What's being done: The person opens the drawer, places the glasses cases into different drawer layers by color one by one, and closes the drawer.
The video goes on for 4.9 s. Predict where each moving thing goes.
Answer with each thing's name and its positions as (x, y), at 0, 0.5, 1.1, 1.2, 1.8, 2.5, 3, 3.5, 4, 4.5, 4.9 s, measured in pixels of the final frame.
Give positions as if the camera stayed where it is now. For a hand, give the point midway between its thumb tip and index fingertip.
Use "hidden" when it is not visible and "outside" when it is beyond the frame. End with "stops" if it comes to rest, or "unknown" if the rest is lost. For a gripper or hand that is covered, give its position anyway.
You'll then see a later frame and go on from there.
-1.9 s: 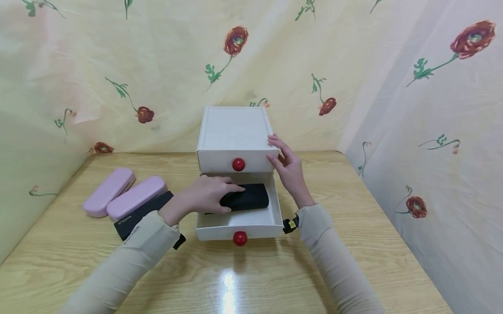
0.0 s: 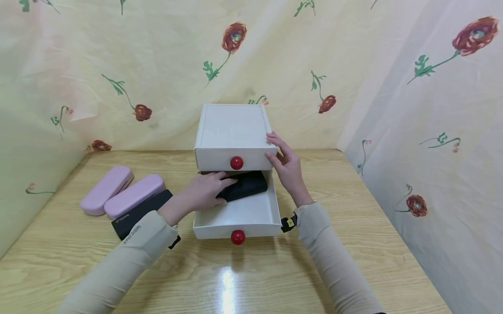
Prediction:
left hand: (240, 192) (240, 189) (239, 188) (239, 188) (232, 190) (208, 190) (189, 193) (172, 198) (163, 204) (162, 209) (166, 214)

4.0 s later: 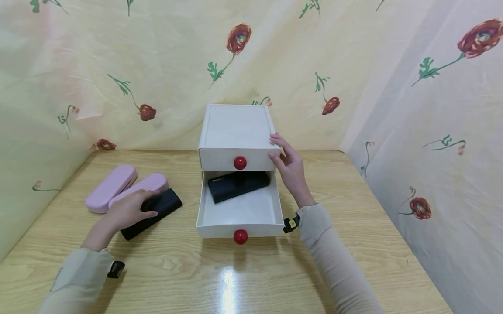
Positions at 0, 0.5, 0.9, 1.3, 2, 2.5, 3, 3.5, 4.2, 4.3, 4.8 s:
black glasses case: (152, 214) (152, 214) (155, 217) (155, 218) (156, 218) (159, 216) (159, 215) (157, 206) stops
left hand: (167, 203) (166, 208) (169, 214) (170, 215) (168, 218) (170, 217) (168, 216) (165, 207) (166, 206) (166, 205) (173, 204)

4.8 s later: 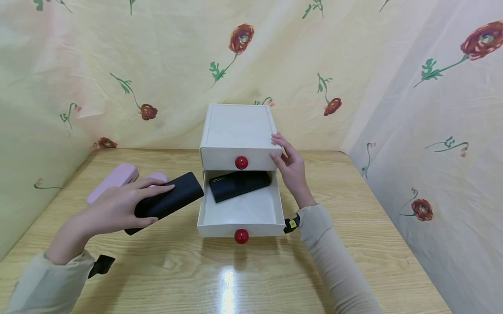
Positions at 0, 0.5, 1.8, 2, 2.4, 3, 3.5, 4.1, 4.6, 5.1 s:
black glasses case: (163, 201) (176, 198) (224, 193) (229, 194) (238, 196) (244, 203) (244, 207) stops
left hand: (174, 204) (188, 199) (233, 196) (238, 197) (246, 199) (253, 206) (253, 210) stops

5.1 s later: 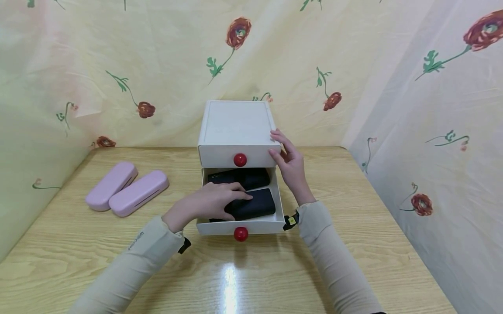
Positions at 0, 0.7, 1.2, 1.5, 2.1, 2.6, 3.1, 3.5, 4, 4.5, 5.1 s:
left hand: (252, 211) (249, 206) (240, 199) (223, 192) (198, 196) (191, 219) (197, 235) (207, 244) (227, 245) (239, 244) (248, 242)

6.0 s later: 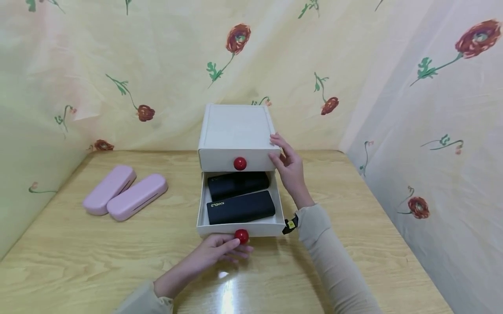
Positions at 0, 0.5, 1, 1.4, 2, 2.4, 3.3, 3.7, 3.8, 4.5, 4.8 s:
white drawer with red knob: (240, 222) (240, 217) (240, 210) (240, 206) (239, 197) (238, 191) (238, 185) (237, 182) stops
left hand: (253, 241) (252, 233) (253, 225) (253, 222) (251, 210) (248, 203) (248, 193) (248, 190) stops

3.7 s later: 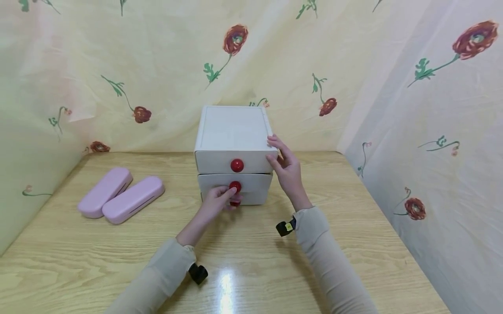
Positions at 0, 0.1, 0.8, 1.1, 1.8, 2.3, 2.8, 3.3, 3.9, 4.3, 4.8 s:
left hand: (246, 191) (246, 190) (247, 188) (246, 190) (235, 199) (240, 205) (245, 205) stops

